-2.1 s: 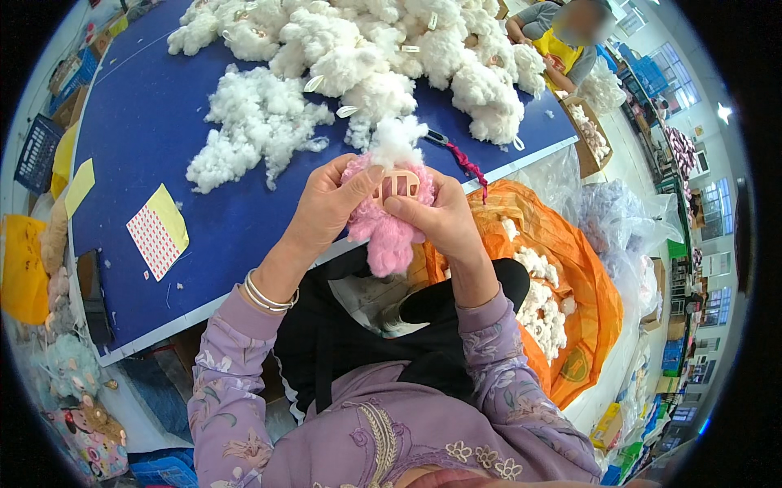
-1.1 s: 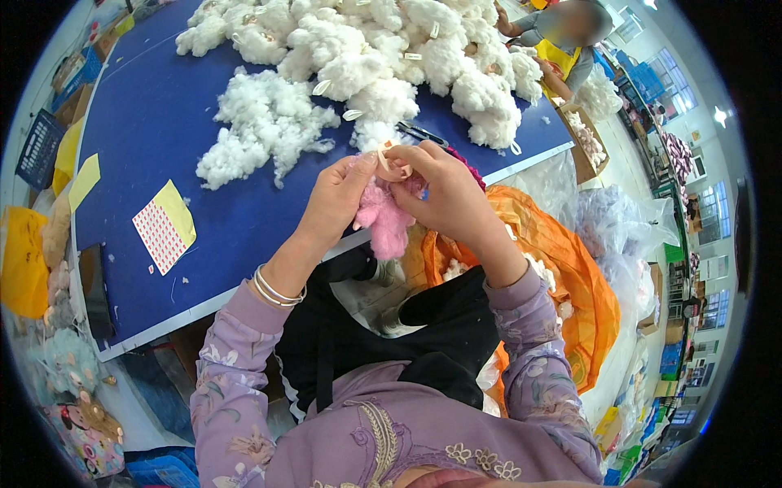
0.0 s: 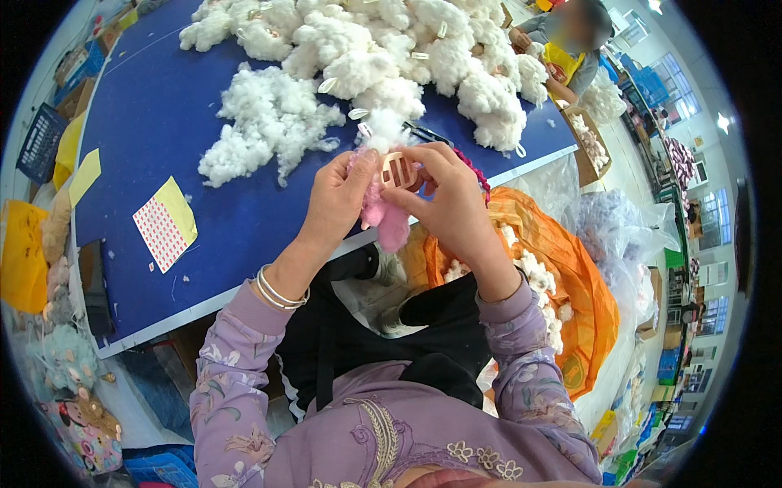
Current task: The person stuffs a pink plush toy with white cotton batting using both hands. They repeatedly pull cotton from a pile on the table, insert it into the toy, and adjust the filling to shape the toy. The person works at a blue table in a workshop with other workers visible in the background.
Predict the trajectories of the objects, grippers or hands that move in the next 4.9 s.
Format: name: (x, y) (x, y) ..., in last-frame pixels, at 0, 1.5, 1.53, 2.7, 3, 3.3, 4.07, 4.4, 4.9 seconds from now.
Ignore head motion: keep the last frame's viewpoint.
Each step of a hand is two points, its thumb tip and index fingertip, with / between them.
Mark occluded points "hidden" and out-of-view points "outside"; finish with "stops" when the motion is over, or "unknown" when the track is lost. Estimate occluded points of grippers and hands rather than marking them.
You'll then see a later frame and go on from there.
pink plush toy: (384, 210) (393, 213) (394, 213) (393, 219) (394, 222) (398, 225) (398, 233) (390, 247) (412, 220)
beige slotted plastic disc: (398, 171) (375, 177) (377, 178) (395, 187) (397, 188) (403, 190) (413, 196) (414, 217) (430, 209)
tuft of white cotton stuffing: (384, 131) (372, 140) (373, 140) (381, 143) (389, 145) (399, 150) (415, 158) (427, 187) (465, 208)
left hand: (371, 155)/(383, 173) (378, 176)/(395, 174) (381, 177)/(396, 174) (388, 171)/(391, 167) (387, 169)/(389, 168) (394, 172)/(395, 172) (405, 180)/(402, 181) (413, 206)/(405, 208) (415, 226)/(396, 210)
right hand: (391, 189)/(407, 155) (411, 184)/(415, 192) (412, 183)/(417, 190) (409, 192)/(407, 182) (403, 200)/(399, 178) (403, 199)/(408, 171) (404, 212)/(398, 185) (403, 232)/(395, 207) (421, 216)/(418, 195)

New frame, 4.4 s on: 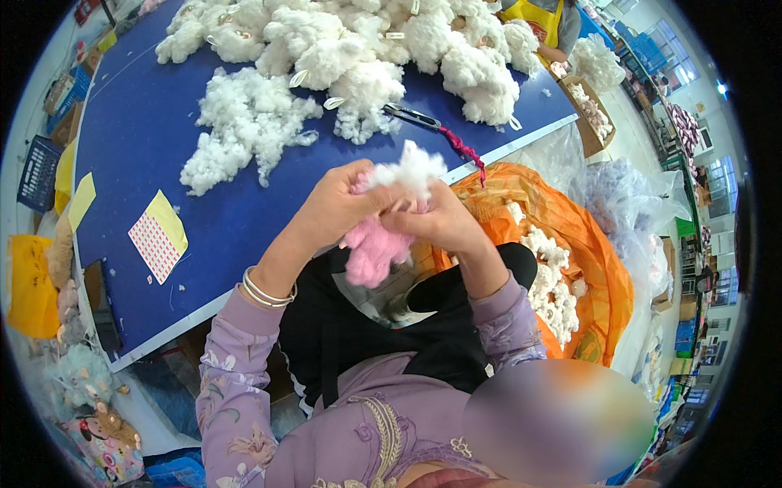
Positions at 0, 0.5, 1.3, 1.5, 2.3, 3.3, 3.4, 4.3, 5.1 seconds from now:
pink plush toy: (378, 237) (398, 206) (392, 232) (388, 230) (375, 223) (375, 221) (378, 220) (377, 223) (378, 216)
beige slotted plastic disc: (400, 204) (416, 193) (416, 213) (418, 213) (405, 201) (407, 200) (406, 201) (404, 207) (401, 199)
tuft of white cotton stuffing: (411, 171) (454, 189) (455, 204) (455, 205) (440, 182) (440, 196) (439, 196) (438, 174) (435, 164)
left hand: (397, 192)/(391, 195) (400, 214)/(378, 198) (392, 189)/(387, 178) (396, 186)/(387, 186) (382, 180)/(381, 171) (388, 188)/(392, 178) (385, 194)/(389, 184) (388, 204)/(397, 193) (382, 193)/(395, 184)
right hand: (389, 221)/(379, 195) (409, 201)/(404, 179) (407, 220)/(398, 182) (410, 224)/(395, 186) (392, 207)/(385, 181) (395, 199)/(387, 189) (393, 200)/(387, 197) (407, 177)/(392, 188) (409, 167)/(392, 176)

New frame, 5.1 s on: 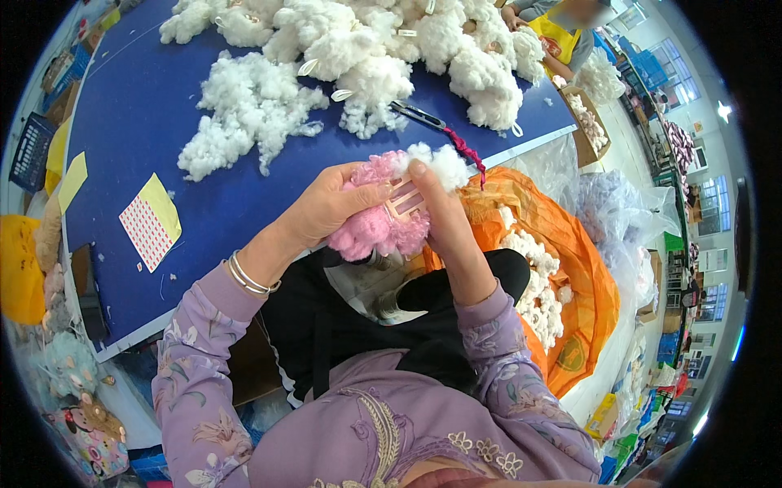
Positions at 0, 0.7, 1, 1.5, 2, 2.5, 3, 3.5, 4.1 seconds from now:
pink plush toy: (380, 213) (370, 215) (370, 221) (381, 203) (379, 200) (371, 206) (369, 211) (374, 208) (375, 195)
beige slotted plastic disc: (404, 198) (386, 199) (390, 203) (395, 183) (397, 191) (388, 191) (393, 195) (398, 196) (389, 175)
tuft of white cotton stuffing: (440, 165) (428, 169) (429, 176) (434, 167) (437, 165) (427, 163) (427, 164) (438, 161) (417, 142)
left hand: (387, 190)/(399, 182) (374, 167)/(393, 169) (376, 174)/(392, 180) (395, 194)/(386, 162) (386, 184)/(387, 174) (368, 161)/(386, 164) (373, 166)/(386, 175) (381, 178)/(396, 174) (368, 160)/(380, 164)
right hand: (414, 165)/(395, 174) (389, 170)/(381, 169) (395, 174)/(385, 172) (411, 161)/(397, 164) (409, 159)/(393, 166) (397, 158)/(379, 165) (397, 164)/(385, 166) (405, 158)/(389, 165) (404, 153)/(381, 160)

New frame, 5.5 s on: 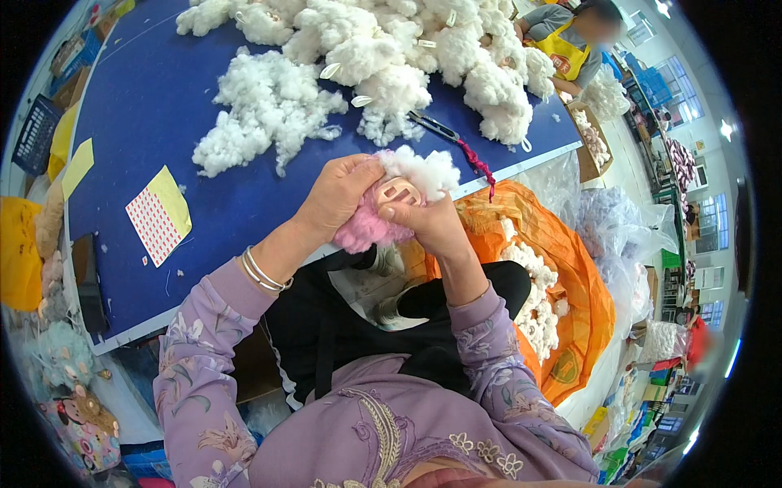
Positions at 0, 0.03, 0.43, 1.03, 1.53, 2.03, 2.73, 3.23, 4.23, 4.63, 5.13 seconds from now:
pink plush toy: (373, 216) (373, 216) (372, 213) (381, 212) (385, 210) (388, 215) (388, 201) (399, 191) (396, 182) stops
beige slotted plastic disc: (398, 196) (398, 196) (401, 205) (412, 205) (415, 201) (412, 202) (415, 194) (408, 183) (404, 173) (406, 175) (403, 169)
tuft of white cotton stuffing: (424, 171) (424, 171) (434, 188) (444, 186) (444, 179) (440, 178) (441, 174) (443, 162) (432, 149) stops
left hand: (377, 162)/(392, 174) (377, 162)/(391, 176) (379, 161)/(390, 180) (401, 180)/(404, 185) (396, 173)/(397, 180) (398, 178)/(397, 188) (390, 154)/(377, 139) (408, 202)/(400, 167) (405, 190)/(397, 152) stops
right hand: (380, 206)/(384, 175) (380, 209)/(384, 176) (383, 218)/(382, 187) (405, 221)/(394, 177) (404, 214)/(391, 170) (405, 211)/(392, 174) (406, 195)/(392, 168) (426, 162)/(402, 159) (420, 147)/(395, 148) stops

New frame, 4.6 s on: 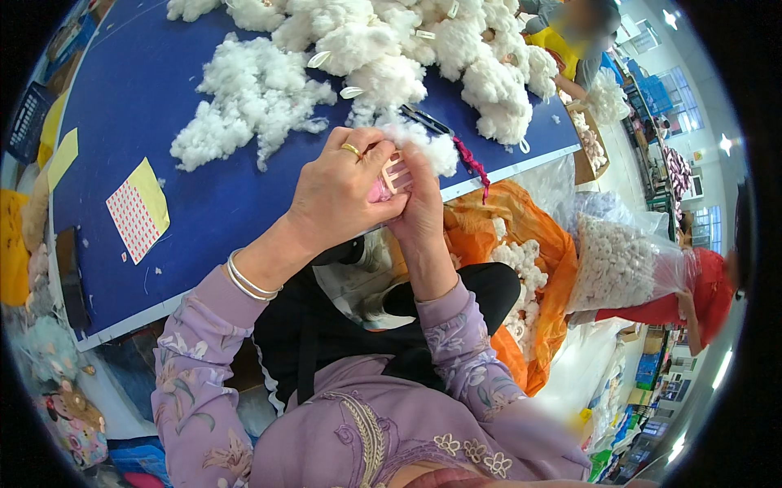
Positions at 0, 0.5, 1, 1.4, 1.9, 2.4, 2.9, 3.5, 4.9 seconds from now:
beige slotted plastic disc: (396, 173) (393, 166) (396, 160) (392, 154) (393, 154) (386, 158) (397, 165) (396, 169) (398, 175)
tuft of white cotton stuffing: (429, 146) (425, 142) (419, 136) (420, 138) (428, 142) (426, 142) (428, 142) (431, 149) (439, 160)
left hand: (394, 190)/(390, 148) (391, 187)/(385, 144) (393, 182)/(384, 140) (378, 161)/(375, 152) (375, 164)/(374, 151) (376, 148)/(370, 148) (386, 163)/(383, 147) (390, 154)/(394, 147) (382, 156)/(391, 179)

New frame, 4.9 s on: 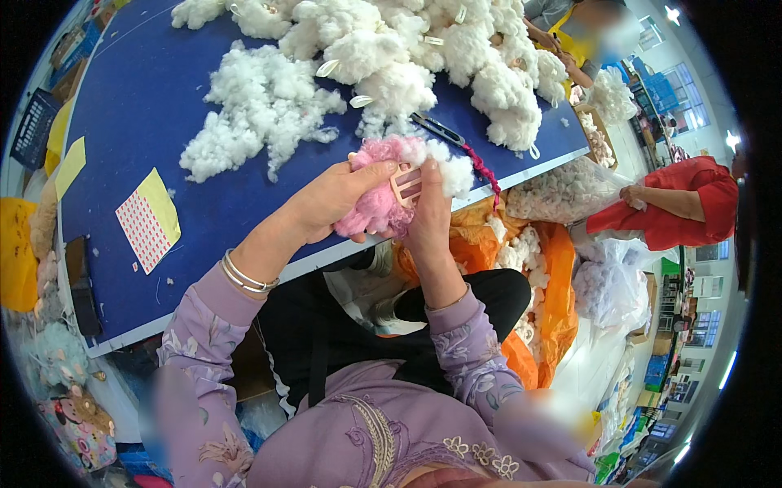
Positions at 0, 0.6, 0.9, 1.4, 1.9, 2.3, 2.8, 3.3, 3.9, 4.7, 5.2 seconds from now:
pink plush toy: (381, 190) (381, 190) (382, 180) (383, 176) (380, 233) (385, 224) stops
beige slotted plastic disc: (408, 184) (409, 193) (411, 175) (414, 172) (380, 206) (385, 198) (383, 198) (384, 198) (388, 206) (387, 205) (381, 209)
tuft of white cotton stuffing: (450, 168) (451, 171) (445, 151) (443, 141) (381, 155) (375, 147) (371, 146) (372, 148) (378, 154) stops
left hand: (392, 166)/(402, 188) (394, 179)/(404, 181) (383, 166)/(394, 175) (387, 170)/(393, 163) (402, 188)/(398, 185) (402, 174)/(400, 179) (394, 166)/(396, 175) (391, 168)/(396, 176) (396, 181)/(399, 186) (397, 180)/(403, 182) (400, 183)/(404, 179)
right hand: (430, 161)/(402, 159) (424, 169)/(405, 163) (432, 180)/(402, 169) (414, 178)/(401, 165) (400, 200)/(387, 195) (410, 193)/(422, 177) (410, 192)/(410, 194) (408, 192)/(403, 185) (416, 196)/(414, 199) (403, 204)/(405, 200) (399, 203)/(392, 201)

